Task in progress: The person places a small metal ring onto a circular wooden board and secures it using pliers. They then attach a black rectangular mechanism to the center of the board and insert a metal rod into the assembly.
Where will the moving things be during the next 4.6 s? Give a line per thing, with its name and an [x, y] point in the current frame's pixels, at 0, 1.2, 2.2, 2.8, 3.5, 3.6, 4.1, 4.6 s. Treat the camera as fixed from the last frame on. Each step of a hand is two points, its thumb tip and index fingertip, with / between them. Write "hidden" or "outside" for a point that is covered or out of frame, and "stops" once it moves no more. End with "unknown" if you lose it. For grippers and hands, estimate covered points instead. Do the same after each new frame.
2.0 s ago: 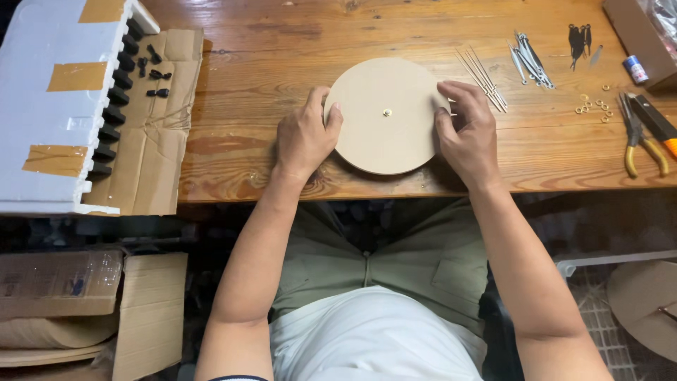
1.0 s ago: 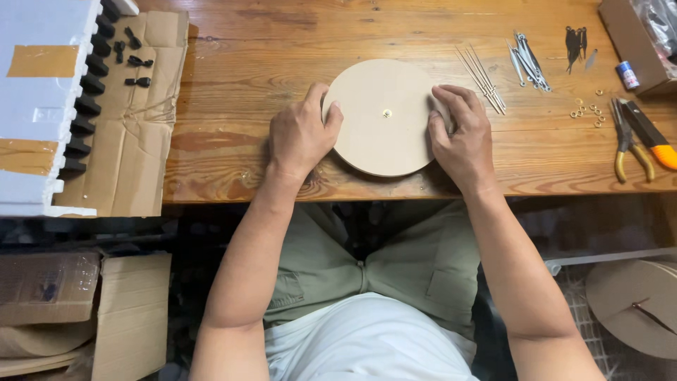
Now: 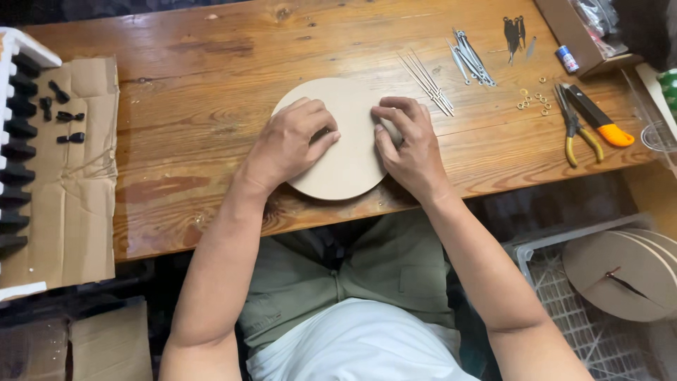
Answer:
right hand: [379, 128]/[372, 113] [551, 36]/[544, 30] [551, 36]/[547, 31] [532, 43]/[546, 40] [540, 38]/[567, 19] [546, 35]/[575, 16] [540, 48]/[569, 43] [540, 44]/[557, 37]

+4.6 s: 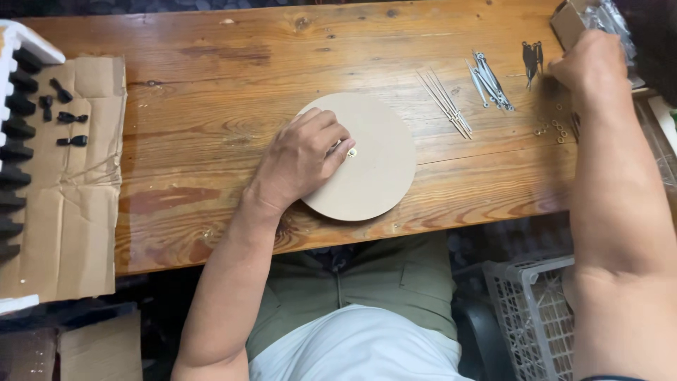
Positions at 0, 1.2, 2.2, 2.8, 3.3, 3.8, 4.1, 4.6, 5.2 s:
black leaf-shaped clock hand: hidden [355, 95] [346, 89] [356, 95] [374, 131] [369, 145] stops
left hand: [348, 141]/[341, 144] [341, 86]/[341, 80] [323, 82]/[320, 86] [333, 97]/[334, 85] [326, 132]/[329, 127] [326, 150]/[330, 149] [329, 155]/[333, 155] [334, 157]/[340, 157] [334, 157]/[337, 159]
right hand: [554, 67]/[570, 62] [367, 98]/[354, 97] [343, 103]/[352, 75] [356, 99]/[352, 93] [373, 137]/[371, 126] [368, 152]/[365, 138] stops

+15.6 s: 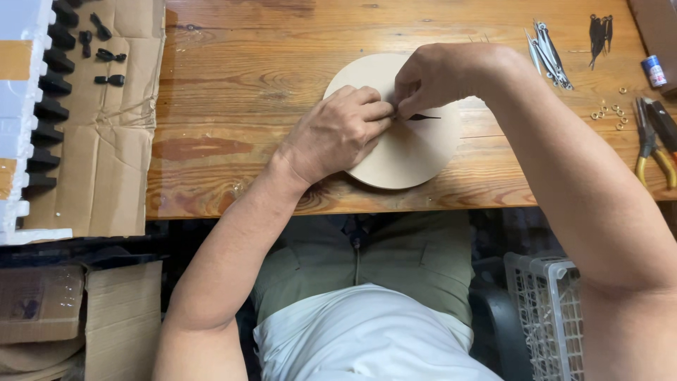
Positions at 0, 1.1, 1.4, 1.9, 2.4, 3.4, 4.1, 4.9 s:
left hand: [383, 124]/[385, 123] [384, 117]/[378, 132] [381, 124]/[380, 128] [383, 112]/[366, 87] [387, 113]/[367, 84] [388, 109]/[368, 83] [386, 116]/[389, 111] [392, 118]/[391, 117]
right hand: [409, 111]/[410, 113] [405, 117]/[406, 115] [404, 117]/[409, 112] [402, 112]/[410, 117] [401, 108]/[408, 112] [395, 122]/[398, 110] [406, 119]/[399, 112] [406, 112]/[401, 114]

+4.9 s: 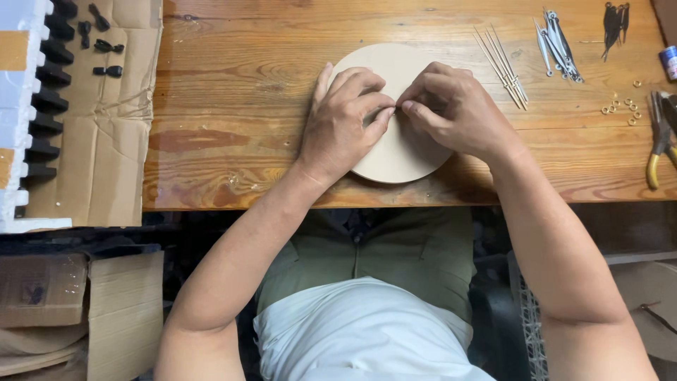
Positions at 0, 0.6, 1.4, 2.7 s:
black leaf-shaped clock hand: [417, 106] [418, 112] [419, 119] [410, 126]
left hand: [392, 111]/[391, 110] [396, 113]/[394, 109] [388, 135]/[391, 119] [382, 130]/[387, 118]
right hand: [406, 105]/[401, 107] [410, 107]/[407, 108] [409, 108]/[411, 110] [406, 110]/[416, 112]

